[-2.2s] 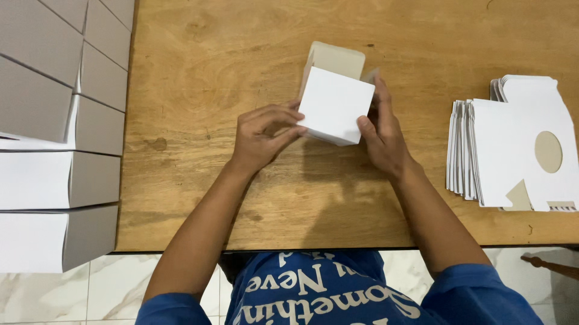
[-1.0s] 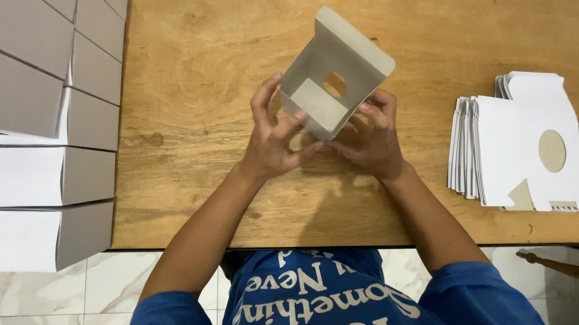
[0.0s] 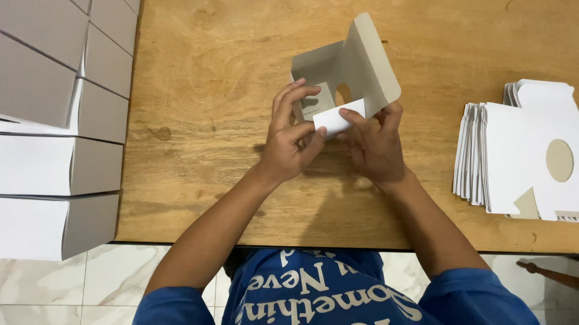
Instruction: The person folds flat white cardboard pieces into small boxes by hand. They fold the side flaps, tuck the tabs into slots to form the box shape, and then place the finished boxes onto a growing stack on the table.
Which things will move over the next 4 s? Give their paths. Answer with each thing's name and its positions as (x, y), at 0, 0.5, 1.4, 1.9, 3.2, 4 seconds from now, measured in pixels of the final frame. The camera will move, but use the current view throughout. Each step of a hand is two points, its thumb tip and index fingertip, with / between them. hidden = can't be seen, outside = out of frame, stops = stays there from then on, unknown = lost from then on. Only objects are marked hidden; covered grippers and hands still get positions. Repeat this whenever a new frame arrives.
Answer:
white cardboard box with oval hole: (333, 97) (333, 95) (335, 93) (334, 108) (349, 114) (341, 101)
left hand: (326, 129)/(315, 141) (336, 138)/(324, 138) (336, 132)/(326, 145) (306, 127)/(292, 106) (327, 135)/(333, 128) (324, 125)/(319, 125)
right hand: (343, 134)/(344, 111) (345, 130)/(342, 131) (352, 123)/(356, 121) (373, 116)/(369, 106) (337, 151)/(353, 124) (347, 132)/(357, 133)

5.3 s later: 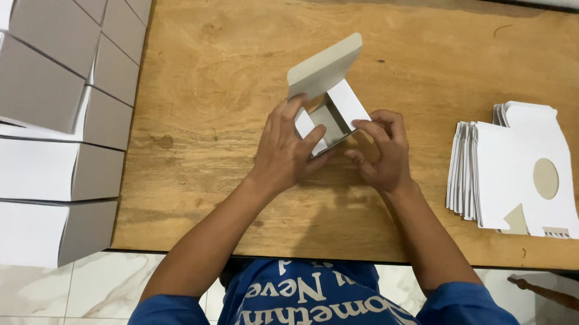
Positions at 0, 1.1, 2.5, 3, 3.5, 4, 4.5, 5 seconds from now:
white cardboard box with oval hole: (329, 117) (340, 135) (346, 142) (341, 138) (342, 132) (341, 126) (341, 131) (344, 133)
left hand: (336, 149)/(324, 128) (336, 172)/(318, 143) (339, 168)/(314, 122) (336, 183)/(323, 143) (335, 164)/(333, 145) (338, 152)/(340, 148) (335, 168)/(323, 107) (333, 172)/(330, 114)
right hand: (345, 152)/(355, 119) (367, 147)/(347, 137) (354, 171)/(399, 149) (365, 168)/(349, 155) (346, 158)/(348, 141) (345, 148)/(347, 140) (348, 153)/(351, 141) (349, 151)/(353, 148)

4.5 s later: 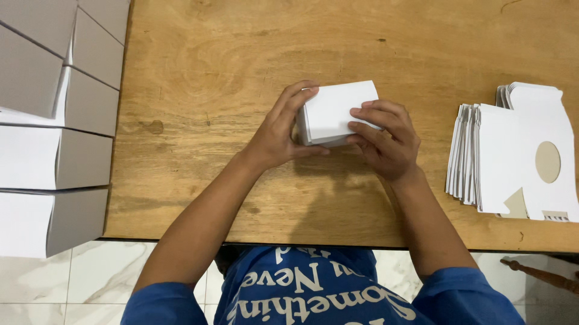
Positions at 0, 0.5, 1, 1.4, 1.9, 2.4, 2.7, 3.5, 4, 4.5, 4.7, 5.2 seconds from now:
white cardboard box with oval hole: (337, 113) (341, 115) (338, 117) (334, 115) (327, 102) (242, 119) (24, 163) outside outside stops
left hand: (331, 153)/(318, 88) (329, 157)/(326, 96) (330, 156)/(330, 114) (326, 150)/(332, 123) (332, 151)/(331, 117) (259, 167)/(250, 136) (84, 228)/outside outside outside outside outside outside
right hand: (344, 136)/(348, 124) (346, 135)/(350, 132) (336, 147)/(346, 143) (335, 139)/(341, 142) (362, 112)/(355, 108) (277, 161)/(272, 116) (101, 215)/(50, 178) outside outside outside outside outside

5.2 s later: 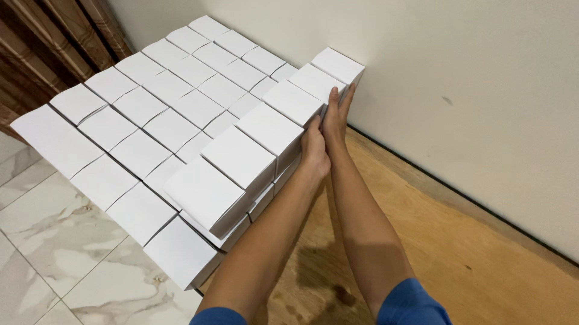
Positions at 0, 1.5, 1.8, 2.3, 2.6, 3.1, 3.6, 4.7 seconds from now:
white cardboard box with oval hole: (206, 196) (206, 196) (206, 196) (202, 188) (201, 187) (169, 202) (89, 178) (78, 162)
white cardboard box with oval hole: (240, 160) (240, 160) (240, 160) (241, 153) (240, 152) (215, 160) (138, 137) (118, 128)
white cardboard box with oval hole: (271, 133) (268, 134) (254, 145) (260, 138) (260, 137) (238, 137) (166, 112) (158, 103)
left hand: (321, 110)/(328, 117) (343, 146)/(335, 140) (257, 221)/(253, 208) (229, 217)/(184, 178) (229, 212)/(184, 178) (204, 225)/(146, 189) (132, 197)/(58, 167) (125, 171)/(5, 158)
right hand: (337, 84)/(355, 84) (345, 91)/(357, 85) (312, 148)/(329, 124) (272, 155)/(278, 139) (272, 157)/(278, 141) (253, 165)/(258, 146) (177, 135)/(183, 120) (157, 127)/(168, 104)

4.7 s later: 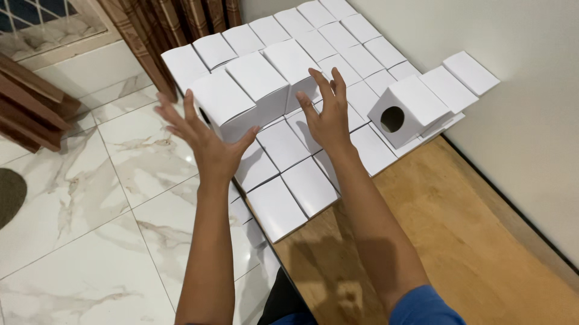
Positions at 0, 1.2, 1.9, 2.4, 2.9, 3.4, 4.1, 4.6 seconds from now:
row of three white cardboard boxes: (441, 95) (441, 92) (438, 91) (434, 92) (415, 67) (369, 60) (366, 57) (364, 55)
left hand: (260, 125)/(188, 87) (441, 119)/(420, 95) (431, 118)/(420, 97) (418, 121)/(411, 99) (394, 95)/(389, 72) (344, 80)/(344, 62) (355, 103)/(345, 70) (340, 102)/(347, 69)
right hand: (299, 93)/(312, 75) (486, 88)/(486, 82) (482, 86)/(481, 86) (455, 104)/(474, 83) (437, 81)/(457, 58) (386, 68)/(405, 46) (385, 65)/(405, 42) (383, 64)/(403, 40)

